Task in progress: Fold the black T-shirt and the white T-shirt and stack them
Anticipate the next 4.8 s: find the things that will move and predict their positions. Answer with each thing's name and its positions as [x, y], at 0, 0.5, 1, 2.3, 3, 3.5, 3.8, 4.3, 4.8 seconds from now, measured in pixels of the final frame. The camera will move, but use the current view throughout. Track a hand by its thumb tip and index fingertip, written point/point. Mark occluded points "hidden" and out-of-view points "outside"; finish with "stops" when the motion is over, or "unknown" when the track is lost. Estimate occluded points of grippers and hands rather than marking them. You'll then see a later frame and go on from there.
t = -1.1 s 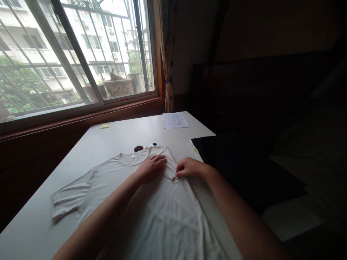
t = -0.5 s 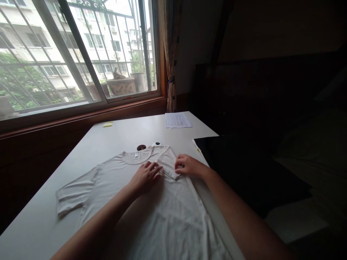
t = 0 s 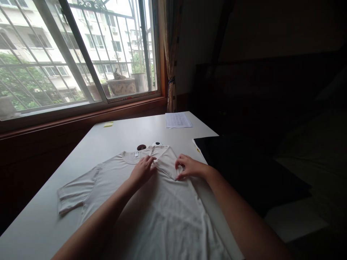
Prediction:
white T-shirt: [152, 209] [152, 209] [153, 208] [152, 210] [146, 213] [145, 215] [144, 216] [141, 219] [145, 215]
left hand: [155, 167]/[157, 161] [154, 162]/[155, 155] [169, 161]/[173, 155] [163, 158]/[166, 148] unknown
right hand: [177, 181]/[177, 170] [176, 175]/[176, 168] [178, 174]/[177, 169] [177, 174]/[182, 172] [175, 169]/[184, 171] stops

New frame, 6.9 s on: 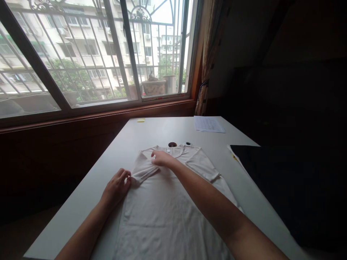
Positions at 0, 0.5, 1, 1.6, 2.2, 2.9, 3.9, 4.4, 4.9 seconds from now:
left hand: [130, 178]/[130, 179] [130, 180]/[132, 182] [131, 183]/[134, 183] [129, 180]/[132, 171] [129, 180]/[130, 179] [127, 181]/[130, 181] [129, 188]/[142, 177] [136, 192]/[147, 181] [140, 197]/[149, 190]
right hand: [153, 163]/[151, 157] [140, 152]/[141, 153] [136, 153]/[139, 154] [139, 166]/[140, 164] [138, 182]/[138, 178] [141, 186]/[138, 185] [153, 161]/[151, 157] [136, 162]/[134, 156] [137, 153]/[137, 148]

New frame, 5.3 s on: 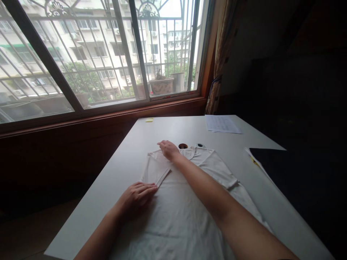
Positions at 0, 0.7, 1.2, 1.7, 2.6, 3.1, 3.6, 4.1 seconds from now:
white T-shirt: [185, 207] [188, 208] [187, 207] [188, 205] [187, 201] [187, 200] [188, 198] [187, 192]
left hand: [149, 197]/[159, 190] [149, 156]/[147, 152] [150, 150]/[148, 152] [167, 154]/[168, 151] [171, 153]/[168, 145] [173, 153]/[170, 146] [174, 153]/[170, 146] [174, 150]/[170, 143]
right hand: [162, 148]/[158, 145] [214, 150]/[213, 146] [216, 149]/[216, 146] [201, 151]/[198, 147] [199, 150]/[198, 145] [203, 151]/[202, 146] [204, 151]/[203, 146] [202, 148]/[203, 142]

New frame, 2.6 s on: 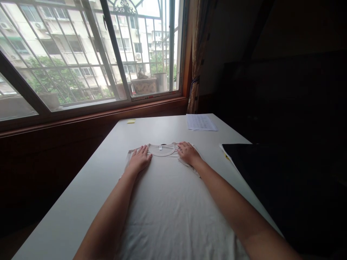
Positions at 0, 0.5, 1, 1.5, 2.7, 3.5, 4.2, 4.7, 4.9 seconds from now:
white T-shirt: [167, 202] [167, 201] [167, 200] [167, 193] [167, 181] [165, 187] [167, 188] [156, 190] [155, 191]
right hand: [178, 150]/[177, 145] [181, 151]/[181, 145] [183, 150]/[182, 145] [181, 147]/[182, 142] [179, 141]/[181, 136] [199, 188]/[193, 174] [255, 241]/[248, 228] [238, 232]/[231, 207] [236, 223]/[227, 202]

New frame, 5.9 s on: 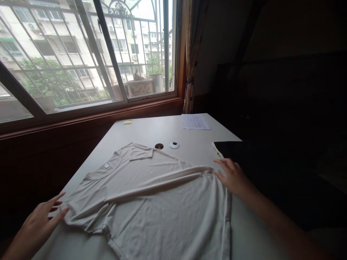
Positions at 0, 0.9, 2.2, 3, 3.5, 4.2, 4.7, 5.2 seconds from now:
white T-shirt: [157, 192] [153, 190] [148, 187] [151, 192] [151, 193] [155, 198] [157, 193] [157, 193]
right hand: [214, 172]/[210, 163] [212, 208]/[210, 191] [183, 229]/[173, 206] [213, 253]/[202, 233] [229, 245]/[228, 253] [225, 217]/[224, 220] [200, 161]/[195, 160] [188, 150]/[189, 144]

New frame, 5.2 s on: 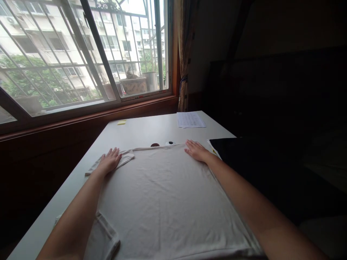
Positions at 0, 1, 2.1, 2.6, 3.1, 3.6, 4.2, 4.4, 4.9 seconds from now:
white T-shirt: [155, 194] [155, 192] [154, 185] [152, 184] [152, 204] [154, 212] [157, 205] [156, 209] [155, 210]
left hand: [121, 155]/[119, 150] [110, 155]/[108, 154] unknown
right hand: [185, 149]/[185, 143] [195, 143]/[193, 143] [200, 131]/[198, 131] [208, 133]/[207, 132] [228, 162]/[224, 159] [244, 193]/[238, 188] [177, 226]/[176, 226] [123, 250]/[132, 239] [109, 242]/[109, 237]

